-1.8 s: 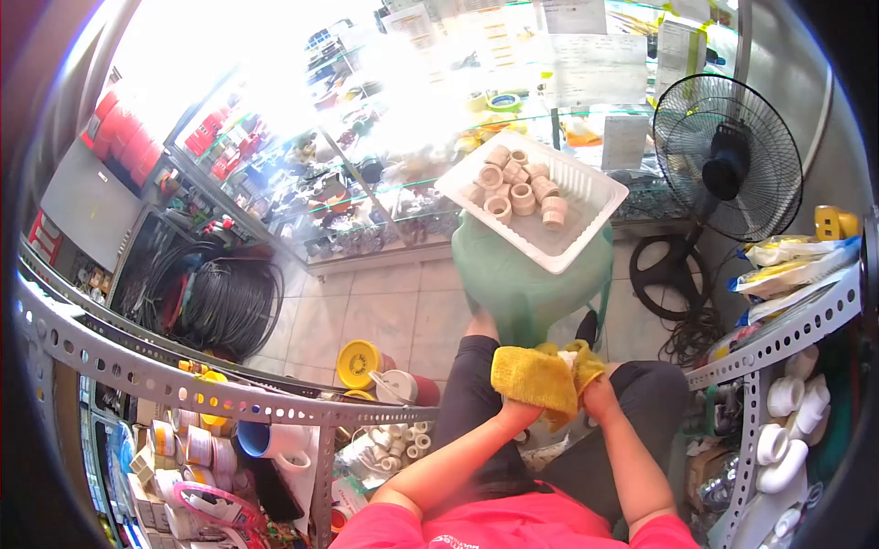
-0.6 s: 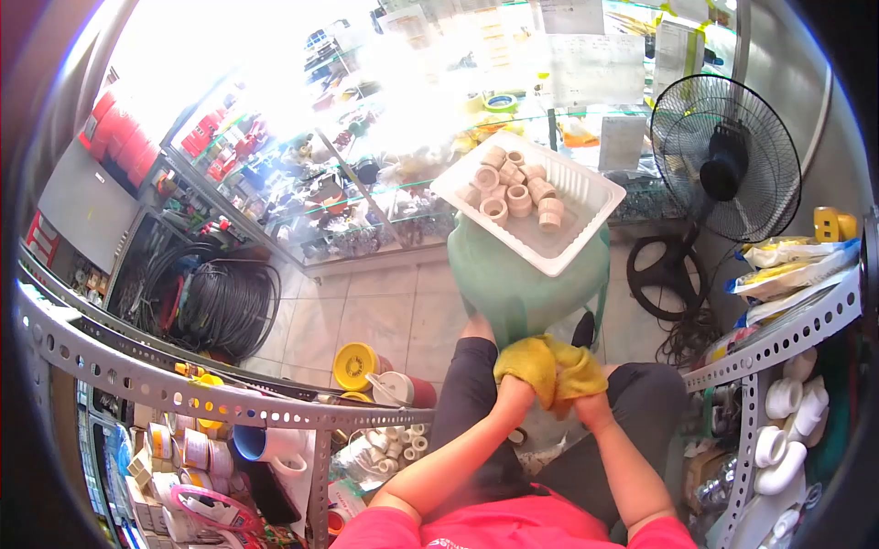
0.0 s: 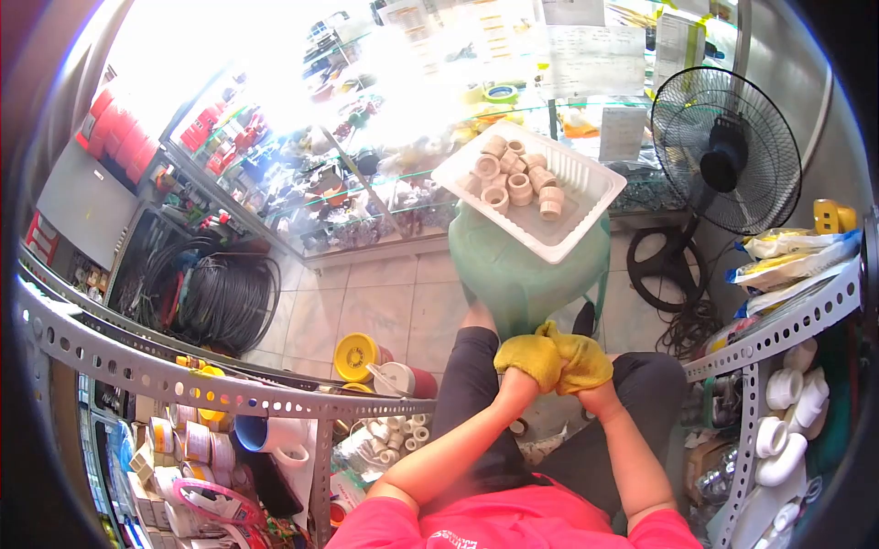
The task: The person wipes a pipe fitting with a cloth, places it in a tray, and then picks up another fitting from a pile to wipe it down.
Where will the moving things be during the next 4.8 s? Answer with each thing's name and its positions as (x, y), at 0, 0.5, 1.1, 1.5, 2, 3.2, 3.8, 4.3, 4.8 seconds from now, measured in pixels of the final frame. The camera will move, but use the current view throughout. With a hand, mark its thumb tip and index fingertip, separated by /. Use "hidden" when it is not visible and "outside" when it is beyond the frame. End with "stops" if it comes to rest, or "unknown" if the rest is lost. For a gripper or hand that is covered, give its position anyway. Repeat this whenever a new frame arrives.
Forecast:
yellow cloth: (555, 361) (557, 370) (561, 373) (554, 371) (560, 369) (567, 372) (585, 373) (580, 364) (572, 370)
cream plastic pipe fitting: (575, 349) (581, 353) (595, 350) (567, 368) (556, 363) (606, 357) (581, 358) (538, 341) (541, 352)
left hand: (555, 367)/(558, 354) (568, 379)/(568, 360) (558, 374)/(563, 359) (573, 366)/(563, 358) (563, 359)/(563, 355) (554, 386)/(558, 369) (573, 387)/(563, 343) (529, 343)/(544, 331) (529, 345)/(542, 354)
right hand: (561, 369)/(561, 351) (594, 354)/(587, 343) (611, 342)/(593, 339) (581, 357)/(574, 345) (567, 366)/(563, 348) (617, 342)/(596, 340) (606, 349)/(589, 337) (602, 349)/(583, 336) (557, 380)/(559, 358)

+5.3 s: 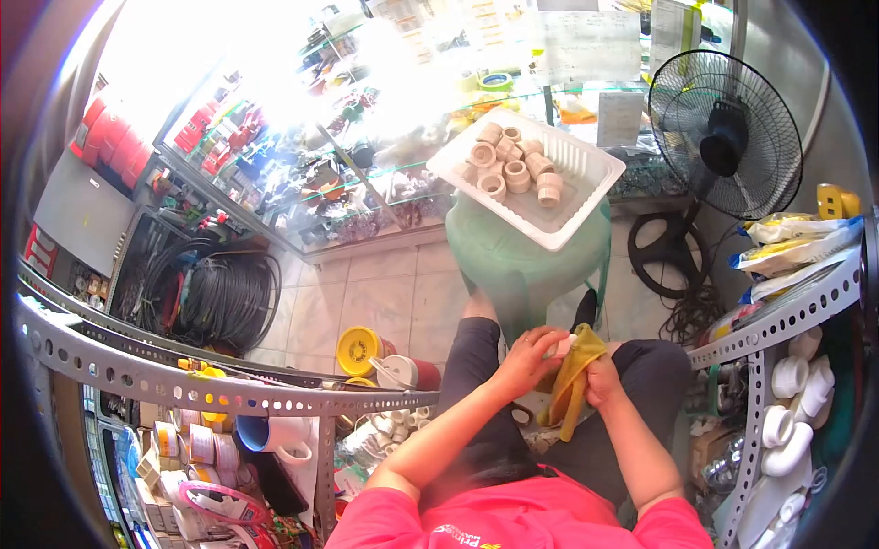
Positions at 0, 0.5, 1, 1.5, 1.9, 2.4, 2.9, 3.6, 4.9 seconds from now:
yellow cloth: (575, 371) (581, 367) (578, 353) (572, 364) (577, 366) (575, 363) (569, 362) (565, 381) (575, 366)
cream plastic pipe fitting: (562, 346) (568, 340) (549, 349) (540, 352) (565, 345) (553, 347) (541, 361) (564, 347) (557, 367)
left hand: (557, 356)/(560, 331) (570, 356)/(576, 330) (538, 330)/(547, 363) (534, 329)/(537, 362) (560, 354)/(561, 332) (548, 339)/(546, 332) (538, 340)/(534, 365) (570, 367)/(561, 330) (554, 352)/(545, 352)
right hand: (577, 349)/(572, 338) (590, 338)/(576, 335) (563, 368)/(568, 345) (550, 379)/(556, 351) (580, 349)/(573, 340) (562, 366)/(565, 349) (554, 372)/(555, 353) (568, 360)/(565, 342) (557, 372)/(555, 356)

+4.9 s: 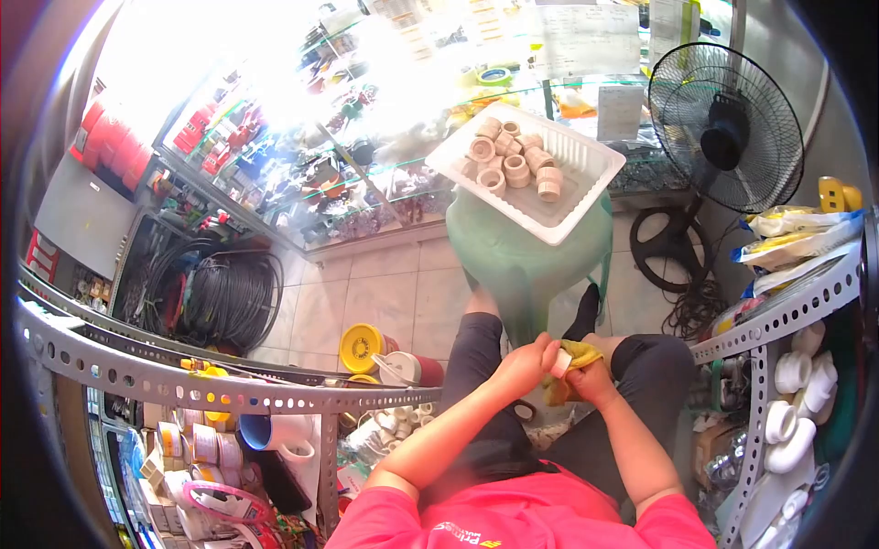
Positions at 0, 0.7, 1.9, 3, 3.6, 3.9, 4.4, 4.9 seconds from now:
yellow cloth: (577, 361) (585, 349) (563, 390) (575, 366) (565, 367) (566, 367) (565, 364) (558, 364)
cream plastic pipe fitting: (559, 362) (568, 354) (564, 354) (434, 393) (406, 444) (403, 430) (392, 436) hidden
left hand: (555, 347)/(547, 347) (565, 346)/(561, 340) (555, 357)/(561, 337) (424, 393)/(426, 386) (407, 443)/(395, 440) (405, 430)/(393, 427) (394, 444)/(393, 445) (422, 315)/(422, 309)
right hand: (559, 367)/(557, 351) (563, 356)/(566, 343) (566, 354)/(556, 346) (595, 338)/(587, 333) (584, 341)/(581, 335) (582, 341)/(580, 336) (587, 335)/(582, 331) (570, 344)/(566, 346)

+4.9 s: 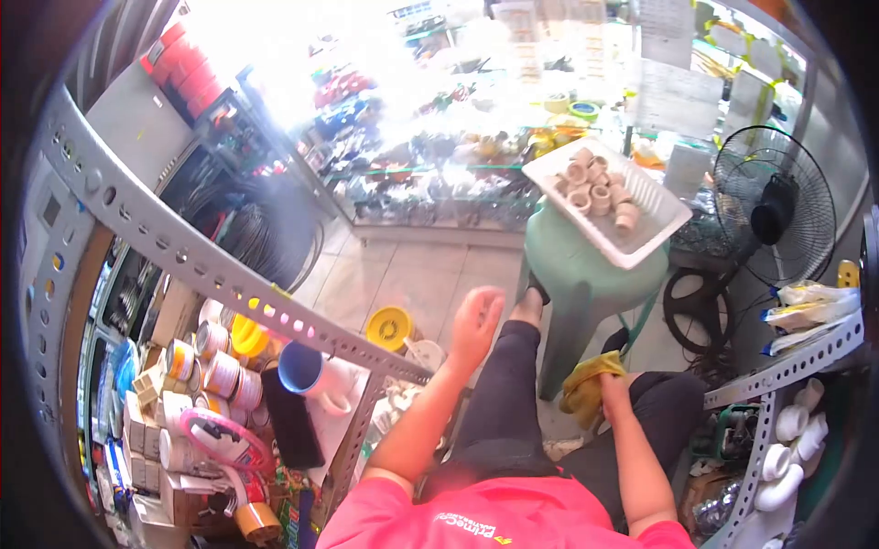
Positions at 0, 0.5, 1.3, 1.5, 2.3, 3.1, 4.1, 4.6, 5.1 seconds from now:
cream plastic pipe fitting: (625, 220) (623, 220) (616, 353) hidden hidden hidden (623, 366) (594, 364) (592, 377)
left hand: (499, 301)/(499, 296) (625, 231)/(638, 201) (609, 371)/(614, 335) (589, 385)/(606, 361) (557, 371)/(560, 367) (564, 378)/(576, 379) (564, 347)/(556, 328) (590, 368)/(583, 352) (596, 373)/(587, 360)
right hand: (603, 368)/(597, 369) (590, 375)/(590, 371) (598, 375)/(605, 347) (604, 370)/(597, 355) (615, 365)/(606, 363) (611, 364)/(600, 363) (616, 364)/(614, 351) (613, 364)/(604, 353) (611, 368)/(598, 365)

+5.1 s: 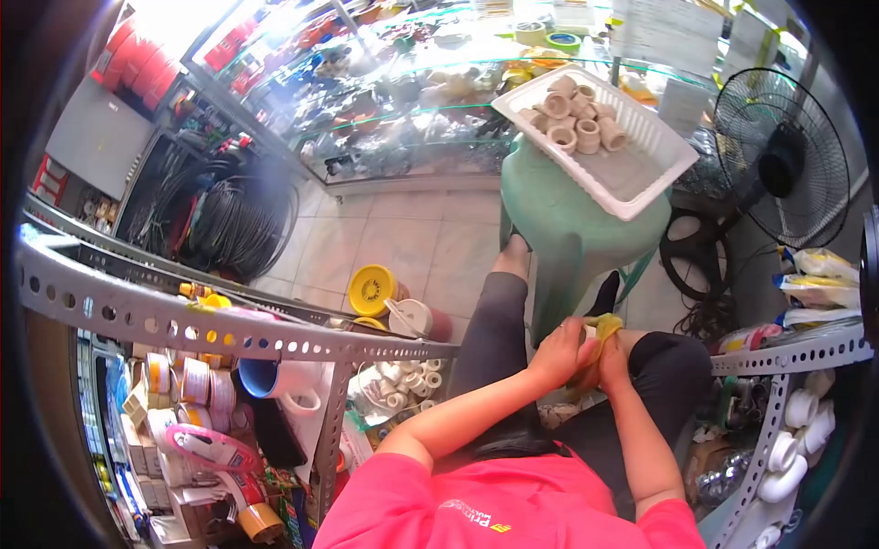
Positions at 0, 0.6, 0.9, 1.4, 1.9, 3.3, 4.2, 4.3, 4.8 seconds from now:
yellow cloth: (597, 343) (609, 336) (590, 357) (601, 349) (602, 333) (594, 345) (617, 326) (615, 329) (595, 338)
cream plastic pipe fitting: (588, 339) (595, 336) (590, 335) (600, 338) (589, 322) (591, 328) (600, 316) (600, 322) (594, 329)
left hand: (592, 339)/(582, 323) (598, 333)/(587, 324) (595, 333)/(585, 322) (606, 346)/(597, 326) (589, 307)/(586, 315) (598, 321)/(590, 303) (590, 317)/(589, 323) (591, 319)/(589, 327) (593, 327)/(585, 324)
right hand: (608, 328)/(594, 323) (613, 332)/(602, 322) (605, 333)/(596, 327) (610, 327)/(594, 327) (595, 344)/(607, 318) (600, 336)/(595, 317) (626, 328)/(618, 311) (612, 335)/(609, 316) (615, 331)/(605, 320)

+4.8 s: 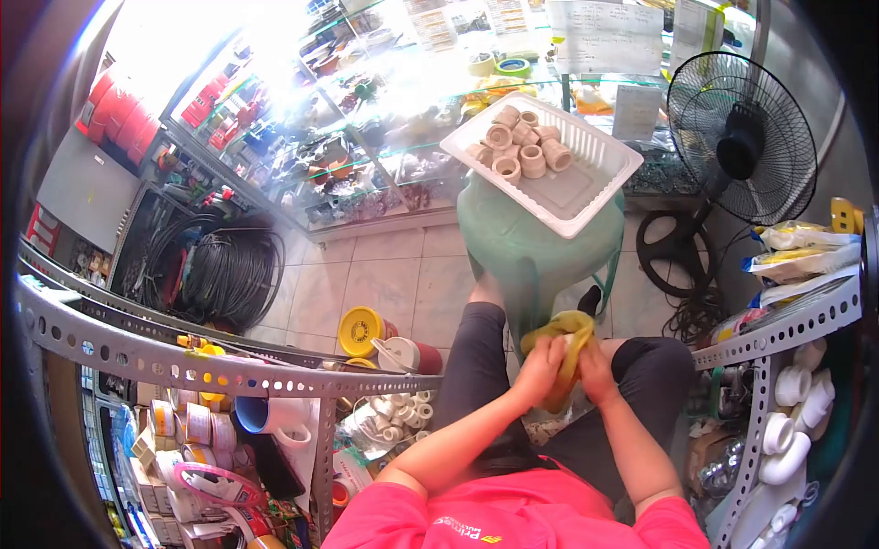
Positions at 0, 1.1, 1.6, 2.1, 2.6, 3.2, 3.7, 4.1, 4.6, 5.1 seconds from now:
yellow cloth: (566, 353) (569, 360) (578, 359) (579, 354) (580, 347) (580, 354) (578, 353) (576, 353) (569, 367) (575, 383)
cream plastic pipe fitting: (563, 344) (564, 341) (570, 347) (572, 347) (578, 340) (579, 342) (580, 351) (578, 355) (569, 351) (567, 340)
left hand: (560, 343)/(555, 341) (567, 345)/(561, 328) (573, 356)/(570, 333) (576, 352)/(569, 336) (566, 331)/(579, 351) (573, 341)/(569, 319) (578, 361)/(583, 339) (575, 369)/(583, 345) (559, 358)/(576, 337) (553, 346)/(559, 322)
right hand: (584, 343)/(574, 334) (585, 340)/(571, 326) (591, 334)/(578, 322) (593, 336)/(585, 327) (588, 350)/(586, 327) (609, 329)/(586, 323) (599, 335)/(584, 328) (595, 332)/(579, 326) (587, 339)/(573, 338) (591, 333)/(569, 332)

